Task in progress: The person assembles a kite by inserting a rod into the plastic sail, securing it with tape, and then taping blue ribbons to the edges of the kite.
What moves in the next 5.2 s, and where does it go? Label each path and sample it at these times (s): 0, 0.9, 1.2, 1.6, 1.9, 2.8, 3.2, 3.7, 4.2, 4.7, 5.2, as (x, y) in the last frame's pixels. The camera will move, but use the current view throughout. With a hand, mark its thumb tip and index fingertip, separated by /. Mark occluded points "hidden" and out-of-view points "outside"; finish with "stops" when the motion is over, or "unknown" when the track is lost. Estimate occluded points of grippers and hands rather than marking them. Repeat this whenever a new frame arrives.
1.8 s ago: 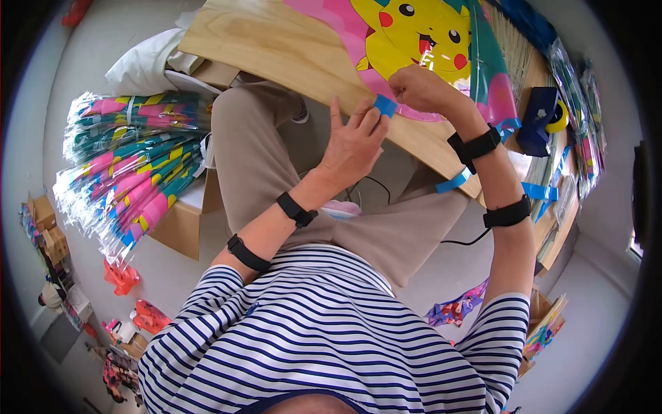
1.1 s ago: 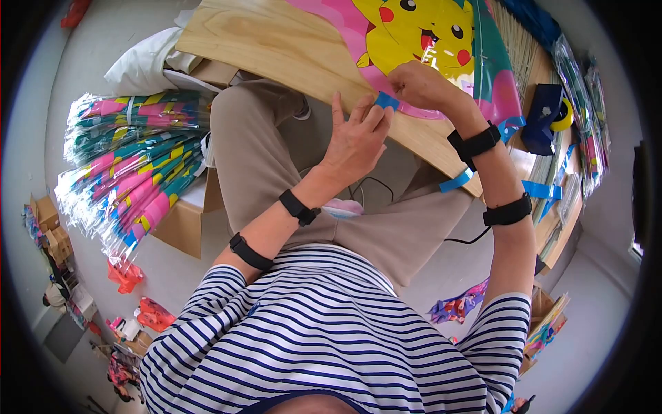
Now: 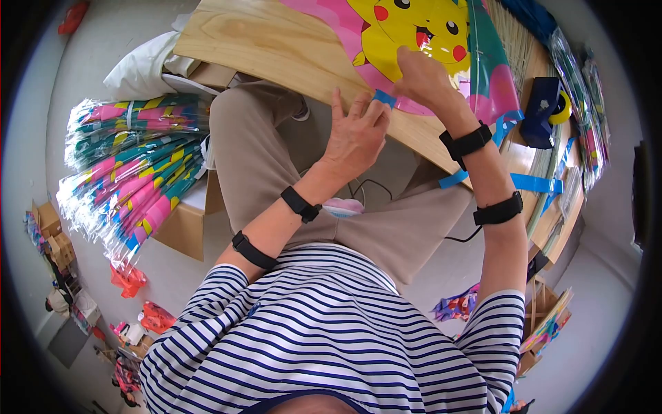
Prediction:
blue ribbon strip: (538, 184) (538, 184) (538, 184) (538, 184) (548, 192) (556, 179) (577, 160) (577, 160) (553, 200) (561, 196) (596, 152)
left hand: (379, 138)/(387, 106) (380, 140)/(390, 107) (379, 141)/(388, 110) (366, 141)/(370, 117) (369, 162)/(376, 143) (378, 170)/(386, 154) (396, 172)/(405, 155) (417, 187)/(426, 172) (412, 187)/(422, 173) stops
right hand: (398, 82)/(406, 73) (398, 76)/(409, 74) (435, 93)/(444, 80) (500, 148)/(508, 135) (529, 191)/(529, 175) (558, 179)/(558, 179) (590, 175)/(601, 177) (542, 209)/(542, 219) (547, 214)/(545, 218) (567, 205)/(565, 207) (634, 208)/(636, 206)

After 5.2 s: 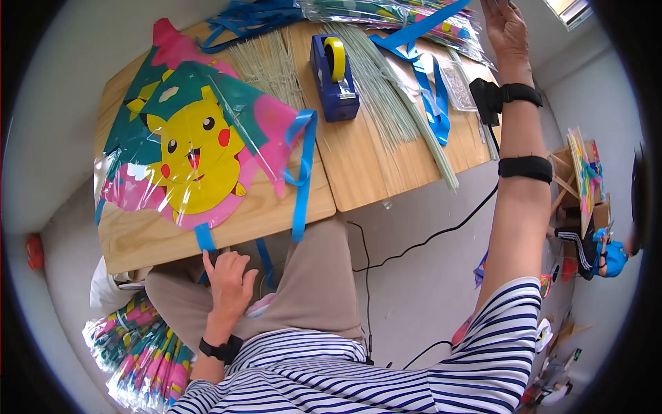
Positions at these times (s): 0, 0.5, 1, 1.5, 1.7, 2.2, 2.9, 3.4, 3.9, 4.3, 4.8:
blue ribbon strip: (422, 27) (293, 140) (180, 331) (175, 277) (174, 275) (204, 276) (231, 284) (224, 281) (228, 257) (231, 251) (231, 249)
left hand: (253, 273)/(247, 261) (242, 304)/(267, 267) (165, 309)/(173, 298) (111, 283)/(115, 272) (118, 281)/(122, 274) (210, 297)/(207, 283) (220, 287)/(213, 280) (219, 276)/(217, 266) (224, 259)/(213, 245) (230, 253)/(222, 236) (230, 250)/(221, 233)
right hand: (502, 1)/outside (219, 328)/(195, 290) (223, 375)/(223, 370) (288, 284)/(282, 284) (273, 279)/(268, 277) (211, 289)/(214, 287) (234, 271)/(232, 266) (225, 276)/(228, 279) (236, 256)/(233, 258) stops

